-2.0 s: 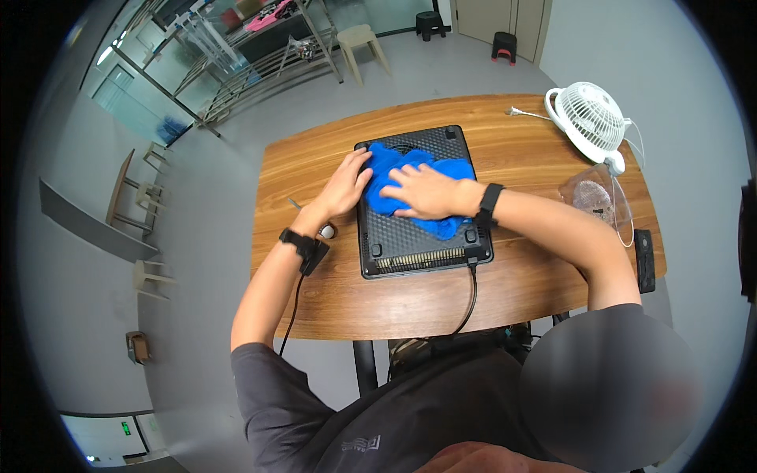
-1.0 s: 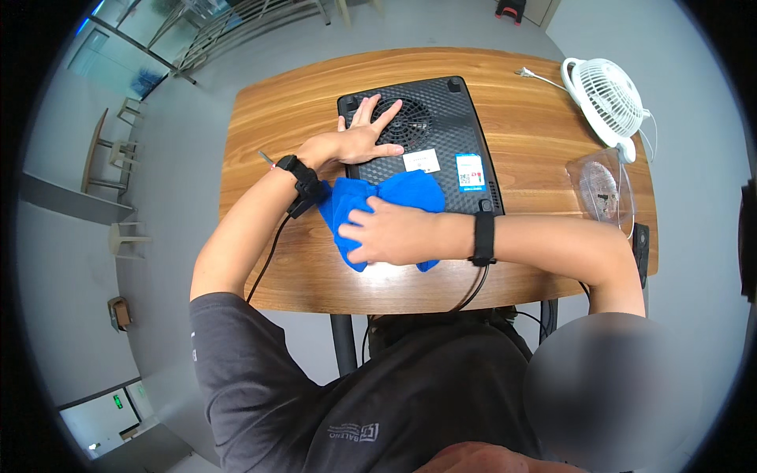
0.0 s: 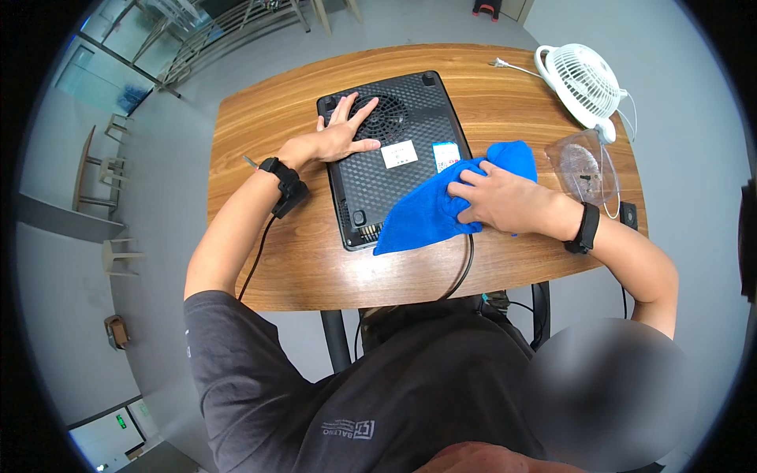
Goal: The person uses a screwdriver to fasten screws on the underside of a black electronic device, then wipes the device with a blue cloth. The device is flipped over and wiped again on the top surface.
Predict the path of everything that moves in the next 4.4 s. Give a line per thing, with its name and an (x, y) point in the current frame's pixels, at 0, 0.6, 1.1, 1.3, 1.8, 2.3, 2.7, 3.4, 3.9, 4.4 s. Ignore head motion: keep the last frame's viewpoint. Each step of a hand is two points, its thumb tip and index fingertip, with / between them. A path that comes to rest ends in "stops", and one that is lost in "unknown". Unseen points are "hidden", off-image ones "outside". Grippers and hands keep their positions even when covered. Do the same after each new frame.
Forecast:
blue cloth: (455, 199) (525, 146) (537, 140) stops
black induction cooktop: (397, 157) (397, 157) (397, 157) (397, 157) (397, 157) (397, 157) (401, 159) (410, 150) (381, 150) (306, 144)
right hand: (476, 220)/(462, 220) (533, 158)/(524, 150) (478, 110)/(488, 108) (445, 90)/(461, 91) (434, 84)/(436, 110) (432, 88)/(432, 113) (432, 87)/(430, 112) (434, 63)/(440, 88) (400, 37)/(418, 61) (364, 80)/(379, 120)

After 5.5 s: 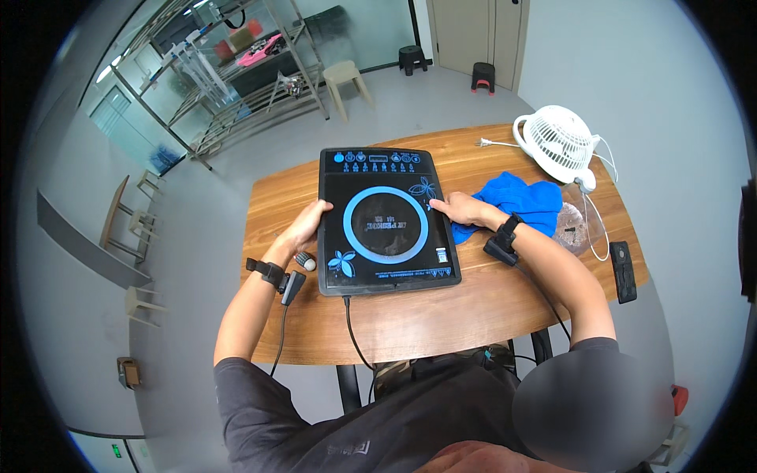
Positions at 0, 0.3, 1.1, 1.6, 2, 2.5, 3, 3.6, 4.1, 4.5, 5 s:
blue cloth: (518, 203) (518, 203) (501, 215) (475, 168) (380, 234) (373, 192) (355, 177) (354, 185) (354, 217) (363, 264) (406, 262)
left hand: (329, 201)/(337, 204) (341, 218)/(340, 231) (358, 276)/(339, 226) (362, 275)/(344, 231) unknown
right hand: (427, 201)/(447, 217) (427, 204)/(447, 214) (484, 215)/(481, 184) (465, 145)/(468, 132) (405, 273)/(380, 253) (392, 209)/(373, 201) (347, 193)/(338, 181) (339, 199)/(333, 186) (342, 238)/(332, 224) (345, 298)/(329, 284) (407, 291)/(391, 277)

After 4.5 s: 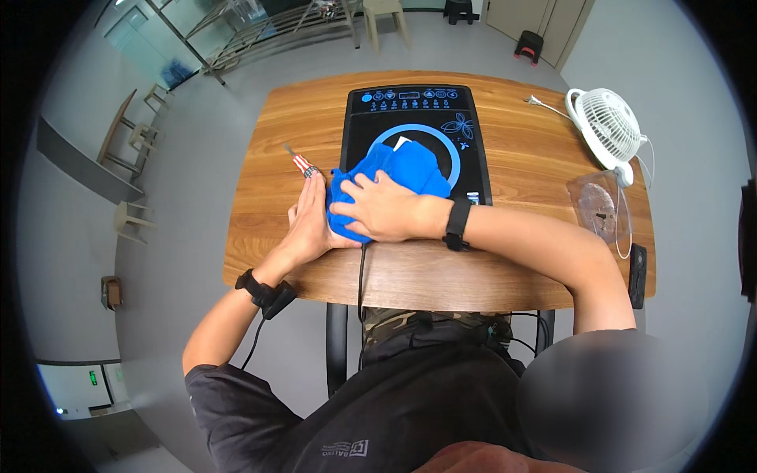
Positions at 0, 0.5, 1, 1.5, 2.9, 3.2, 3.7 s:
blue cloth: (388, 187) (437, 197) (448, 114) (458, 99) (517, 175) (523, 165) (522, 170)
left hand: (358, 246)/(320, 173) (353, 252)/(359, 176) (347, 253)/(358, 183) (347, 252)/(359, 184) (353, 240)/(360, 176) (350, 240)/(357, 175) (348, 238)/(355, 171)
right hand: (353, 226)/(337, 207) (428, 231)/(414, 211) (438, 120)/(433, 105) (438, 89)/(439, 77) (513, 175)/(518, 155) (505, 166)/(516, 153) (503, 169)/(512, 150)

